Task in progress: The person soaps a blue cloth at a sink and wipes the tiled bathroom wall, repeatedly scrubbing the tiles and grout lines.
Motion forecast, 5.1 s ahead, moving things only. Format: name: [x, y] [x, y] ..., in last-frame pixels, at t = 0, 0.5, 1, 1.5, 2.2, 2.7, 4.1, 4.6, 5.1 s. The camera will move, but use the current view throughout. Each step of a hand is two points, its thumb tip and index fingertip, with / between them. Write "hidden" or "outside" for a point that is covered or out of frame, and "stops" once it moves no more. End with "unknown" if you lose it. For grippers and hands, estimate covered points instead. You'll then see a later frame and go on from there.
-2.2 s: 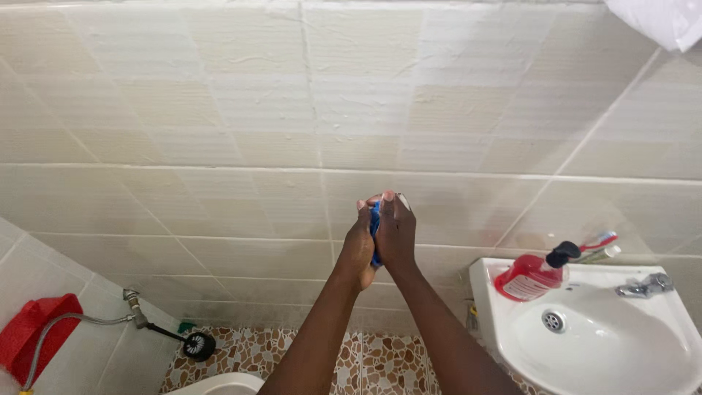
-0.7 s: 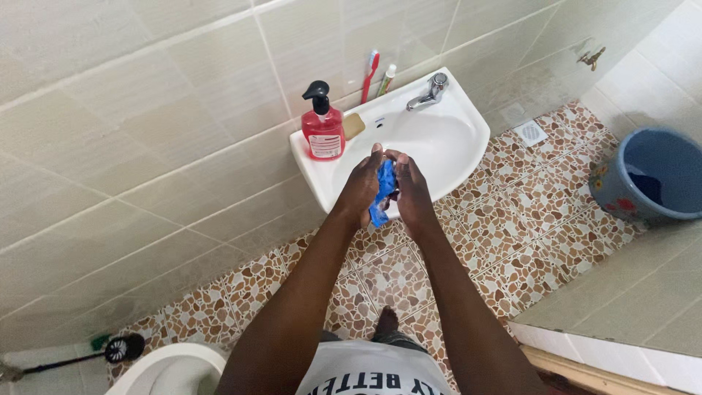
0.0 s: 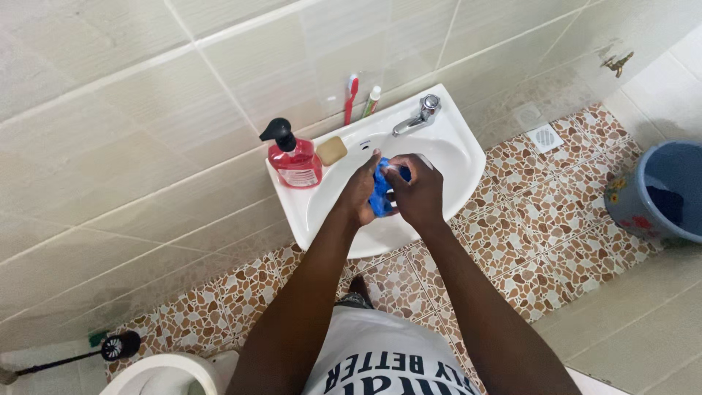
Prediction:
blue cloth: [383, 187] [397, 174] [403, 159] [405, 161] [411, 158] [411, 164] [406, 171] [393, 161] [401, 165]
chrome tap knob: [431, 104] [431, 104] [468, 88] [475, 86] [469, 79] stops
left hand: [374, 152]/[397, 168] [398, 157]/[392, 155] [391, 139]/[392, 147] [393, 154]/[394, 150] [406, 154]/[399, 150] [399, 168]/[395, 166] [385, 156]/[393, 164] [382, 161]/[394, 165] [395, 160]/[396, 161]
right hand: [388, 171]/[392, 165] [433, 133]/[434, 125] [461, 104]/[460, 83] [476, 105]/[455, 98] [431, 149]/[426, 154] [404, 142]/[401, 151] [405, 155]/[403, 162] [403, 157]/[399, 160] [411, 156]/[409, 158]

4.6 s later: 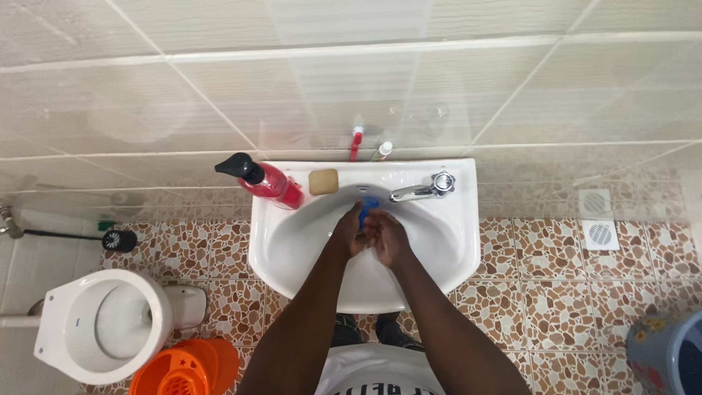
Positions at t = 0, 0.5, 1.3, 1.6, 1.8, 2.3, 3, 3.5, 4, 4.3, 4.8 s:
blue cloth: [366, 211] [370, 220] [354, 238] [351, 231] [358, 236] [379, 210] [376, 211] [372, 213] [374, 214] [381, 227] [368, 233]
left hand: [357, 205]/[367, 215] [367, 213]/[370, 211] [342, 204]/[371, 211] [336, 201]/[370, 204] [342, 196]/[372, 201] [367, 216]/[369, 211] [361, 196]/[375, 198] [365, 200]/[372, 195] [359, 194]/[370, 198] [377, 209]/[378, 212] [370, 230]/[364, 225]
right hand: [376, 213]/[372, 213] [382, 217]/[381, 216] [359, 217]/[354, 215] [342, 232]/[337, 217] [359, 228]/[355, 208] [376, 203]/[373, 208] [379, 222]/[377, 216] [381, 231]/[381, 230] [393, 210]/[382, 213] [390, 210]/[377, 212] [387, 201]/[384, 203]

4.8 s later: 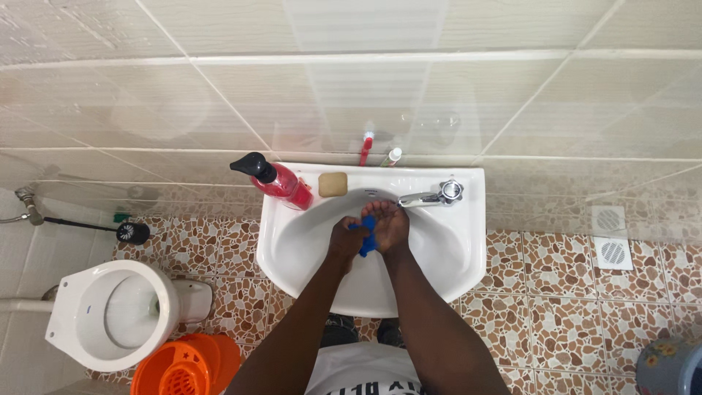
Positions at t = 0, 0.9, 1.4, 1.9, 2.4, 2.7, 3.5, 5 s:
blue cloth: [366, 234] [383, 221] [384, 231] [384, 215] [376, 220] [368, 215] [375, 217] [363, 246]
left hand: [368, 230]/[364, 226] [372, 222]/[382, 220] [375, 213]/[388, 221] [353, 212]/[364, 218] [358, 207]/[380, 216] [358, 194]/[374, 199] [362, 202]/[375, 204] [363, 232]/[367, 229]
right hand: [387, 204]/[384, 206] [354, 226]/[351, 220] [387, 213]/[377, 215] [393, 201]/[382, 203] [367, 217]/[371, 218] [363, 224]/[378, 203] [426, 206]/[425, 182] [420, 202]/[455, 193]

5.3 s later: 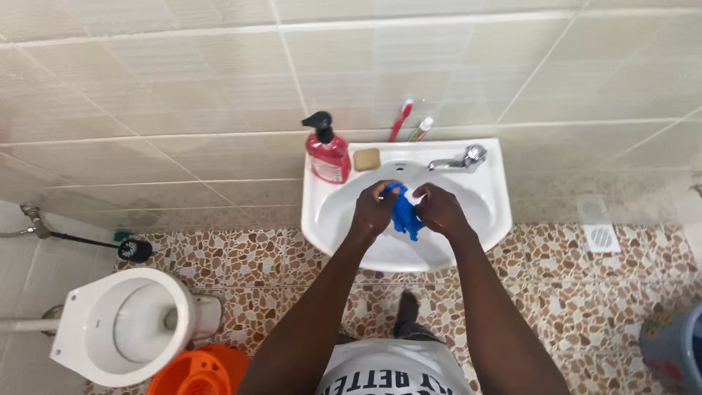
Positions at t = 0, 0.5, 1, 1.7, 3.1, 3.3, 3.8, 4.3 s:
blue cloth: [403, 212] [319, 209] [228, 157] [196, 96] [203, 57] [221, 49] outside outside
left hand: [398, 189]/[401, 186] [314, 187]/[315, 183] [214, 161]/[211, 153] [156, 96]/[154, 93] [148, 69]/[142, 57] [167, 65]/[160, 51] [154, 27]/[149, 16] [117, 36]/[112, 31]
right hand: [414, 209]/[417, 196] [321, 216]/[326, 209] [254, 137]/[253, 139] [207, 93]/[219, 78] [203, 61]/[250, 46] [222, 44]/[275, 37] outside outside

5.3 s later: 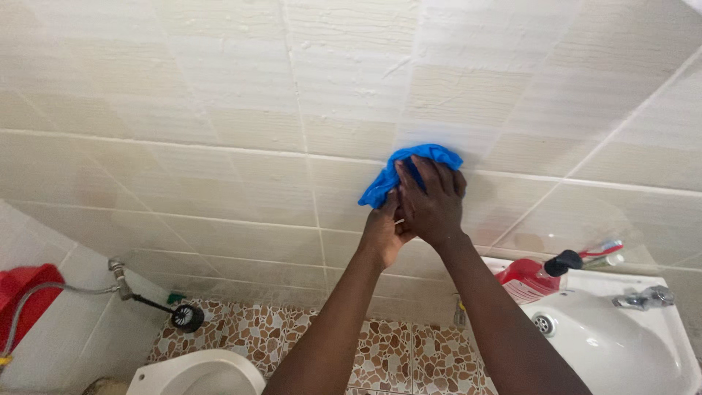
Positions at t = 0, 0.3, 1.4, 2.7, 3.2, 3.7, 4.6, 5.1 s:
blue cloth: [408, 170] [409, 183] [317, 204] [328, 158] [363, 163] [417, 144] [399, 91] [475, 128]
left hand: [391, 189]/[407, 195] [382, 193]/[382, 191] [275, 176]/[267, 196] [331, 155]/[288, 128] [367, 166]/[320, 137] [418, 150]/[375, 109] [377, 153]/[362, 120] [434, 163]/[424, 135]
right hand: [400, 185]/[400, 166] [420, 193]/[417, 177] [342, 218]/[330, 200] [353, 184]/[355, 165] [384, 186]/[399, 165] [415, 174]/[467, 150] [382, 98]/[446, 47] [451, 131]/[535, 114]

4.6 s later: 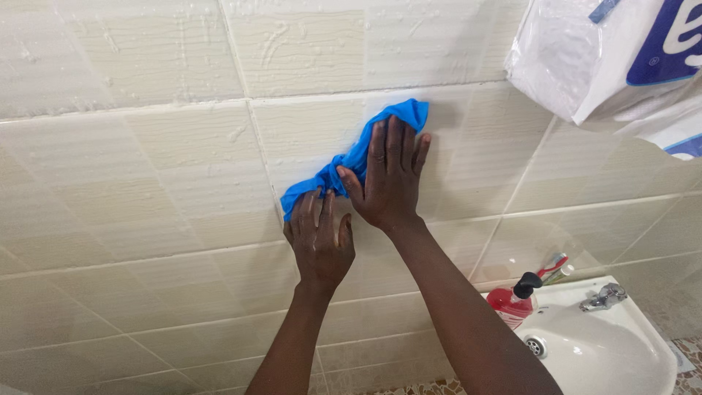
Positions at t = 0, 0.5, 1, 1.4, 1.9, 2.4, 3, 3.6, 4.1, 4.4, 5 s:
blue cloth: [353, 162] [422, 178] [469, 152] [444, 138] [402, 133] [354, 154] [308, 170] [256, 190] [207, 224] [198, 247] [246, 307]
left hand: [347, 216]/[328, 191] [397, 214]/[382, 192] [437, 174]/[429, 186] [415, 170]/[408, 185] [375, 172]/[371, 191] [336, 196]/[332, 211] [286, 214]/[279, 220] [246, 231]/[232, 225] [210, 258]/[207, 242] [181, 269]/[208, 262] [214, 277]/[229, 279]
right hand: [341, 170]/[382, 124] [403, 184]/[463, 159] [443, 157]/[521, 126] [416, 149]/[483, 104] [375, 159]/[428, 100] [335, 185]/[367, 121] [287, 201]/[319, 141] [245, 219]/[261, 161] [221, 242]/[203, 204] [198, 271]/[169, 258] [234, 311]/[253, 262]

